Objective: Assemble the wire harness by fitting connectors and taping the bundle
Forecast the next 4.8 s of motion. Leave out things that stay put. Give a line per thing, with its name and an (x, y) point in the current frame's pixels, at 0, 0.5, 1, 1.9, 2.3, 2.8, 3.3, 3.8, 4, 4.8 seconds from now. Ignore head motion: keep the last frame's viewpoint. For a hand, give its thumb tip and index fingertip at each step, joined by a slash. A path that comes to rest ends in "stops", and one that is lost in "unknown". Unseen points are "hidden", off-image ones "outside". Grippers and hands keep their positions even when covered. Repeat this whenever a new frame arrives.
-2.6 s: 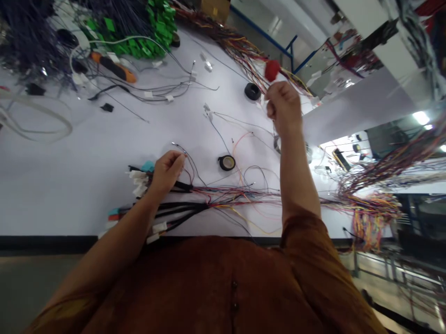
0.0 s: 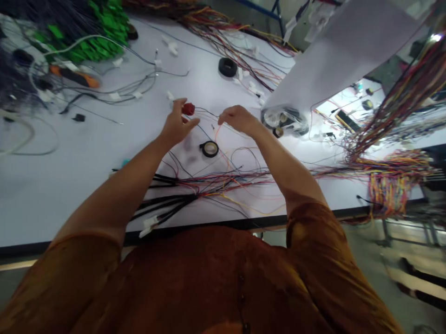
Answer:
red plastic connector: (188, 109) (214, 110) (164, 168) (149, 159) (164, 160) (170, 164) (168, 163) (159, 162) (155, 156) (154, 152)
left hand: (198, 122)/(190, 105) (195, 108)/(194, 105) (172, 152)/(172, 158) (163, 157)/(157, 153) (176, 159)/(173, 153) (181, 164)/(181, 158) (176, 158)/(175, 157) (156, 149)/(164, 152) (149, 147)/(163, 149) (148, 139)/(159, 149)
right hand: (223, 117)/(222, 123) (241, 93)/(242, 110) (199, 175)/(199, 181) (191, 158)/(188, 159) (204, 184)/(202, 179) (203, 176)/(201, 176) (195, 178)/(196, 180) (198, 182)/(198, 181) (202, 183)/(200, 182) (231, 152)/(225, 157)

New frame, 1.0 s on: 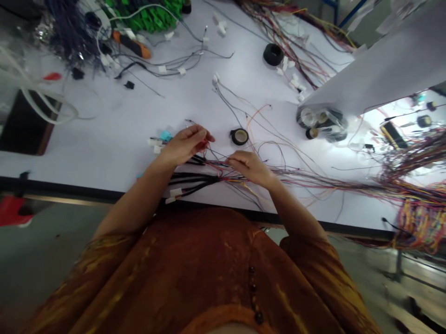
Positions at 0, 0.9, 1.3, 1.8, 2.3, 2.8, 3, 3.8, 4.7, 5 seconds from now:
red plastic connector: (202, 144) (188, 134) (201, 137) (205, 141) (203, 140) (197, 137) (195, 132) stops
left hand: (211, 131)/(207, 137) (198, 135)/(193, 131) (209, 139)/(207, 133) (212, 145)/(212, 140) (209, 139)/(208, 137) (195, 126)/(200, 131) (190, 122)/(198, 128) (189, 115)/(196, 127) (193, 125)/(194, 122) (191, 121)/(193, 122)
right hand: (230, 158)/(227, 165) (222, 141)/(219, 142) (228, 169)/(227, 164) (229, 162)/(227, 161) (220, 162)/(220, 164) (223, 166)/(224, 165) (228, 167)/(226, 166) (269, 141)/(258, 146) (210, 135)/(213, 138) (209, 138)/(211, 142)

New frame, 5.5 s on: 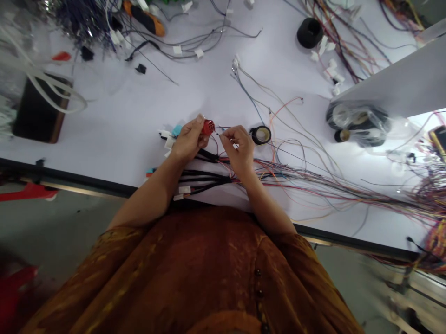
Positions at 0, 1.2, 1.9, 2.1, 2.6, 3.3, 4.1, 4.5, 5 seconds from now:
left hand: (200, 107)/(208, 130) (213, 121)/(213, 135) (191, 106)/(209, 122) (179, 108)/(205, 120) (179, 108)/(204, 121) (187, 108)/(205, 120) (190, 107)/(208, 121) (197, 105)/(210, 121) (198, 105)/(212, 121)
right hand: (223, 136)/(223, 142) (223, 133)/(225, 140) (248, 140)/(248, 148) (268, 174)/(268, 179) (261, 176)/(261, 178) (258, 179)/(258, 182) (369, 137)/(337, 146) (221, 125)/(222, 130) (227, 130)/(226, 136)

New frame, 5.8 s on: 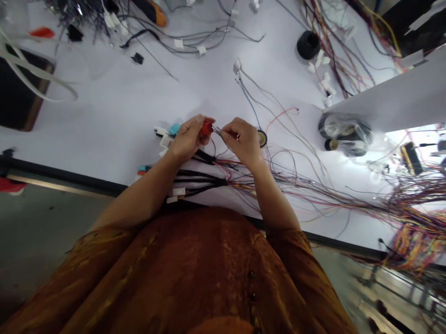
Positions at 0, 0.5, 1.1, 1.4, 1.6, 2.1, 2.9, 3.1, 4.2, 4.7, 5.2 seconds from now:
red plastic connector: (206, 128) (209, 129) (211, 131) (213, 133) (213, 134) (214, 135) (201, 125) (202, 125) (203, 129) (204, 130) (209, 132)
left hand: (202, 106)/(211, 124) (207, 113)/(214, 126) (210, 119)/(211, 131) (213, 119)/(211, 132) (215, 120)/(211, 133) (218, 122)/(212, 135) (176, 105)/(202, 124) (177, 104)/(202, 123) (199, 104)/(209, 129) (201, 106)/(212, 128) (207, 117)/(213, 133)
right hand: (222, 132)/(222, 138) (220, 131)/(221, 140) (221, 135)/(220, 144) (219, 137)/(219, 145) (220, 137)/(219, 145) (219, 138)/(219, 145) (240, 175)/(236, 176) (229, 175)/(224, 173) (218, 141)/(213, 142) stops

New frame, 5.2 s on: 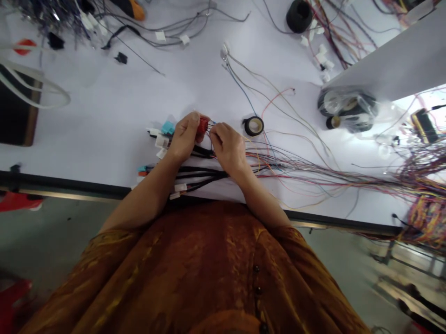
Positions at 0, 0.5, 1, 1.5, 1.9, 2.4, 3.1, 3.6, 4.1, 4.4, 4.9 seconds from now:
left hand: (197, 108)/(207, 125) (193, 103)/(199, 117) (192, 102)/(200, 118) (185, 107)/(198, 117) (186, 107)/(197, 118) (189, 102)/(195, 119) (187, 99)/(197, 119) (184, 106)/(196, 120) (196, 108)/(197, 120) (199, 113)/(198, 123) (202, 112)/(202, 120)
right hand: (211, 130)/(209, 138) (272, 147)/(263, 152) (275, 164)/(273, 165) (269, 158)/(271, 163) (279, 164)/(280, 160) (337, 170)/(334, 175) (295, 163)/(297, 166) (384, 186)/(374, 192) (308, 155)/(305, 153) (207, 126)/(208, 122) (204, 110)/(207, 108)

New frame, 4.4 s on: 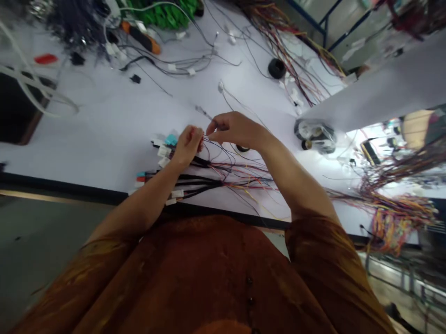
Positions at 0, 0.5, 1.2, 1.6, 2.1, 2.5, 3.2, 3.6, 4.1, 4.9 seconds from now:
left hand: (203, 128)/(199, 136) (205, 127)/(203, 134) (214, 142)/(210, 144) (213, 141)/(208, 145) (215, 144)/(210, 147) (197, 120)/(204, 133) (197, 117)/(208, 134) (202, 121)/(208, 136) (207, 128)/(208, 140) (197, 117)/(205, 135)
right hand: (210, 138)/(211, 135) (207, 126)/(209, 125) (211, 124)/(217, 125) (218, 121)/(223, 120) (212, 120)/(217, 124) (212, 135)/(215, 138) (209, 139)/(214, 148) (209, 140)/(213, 149) (209, 141)/(212, 147) (212, 147)/(212, 154)

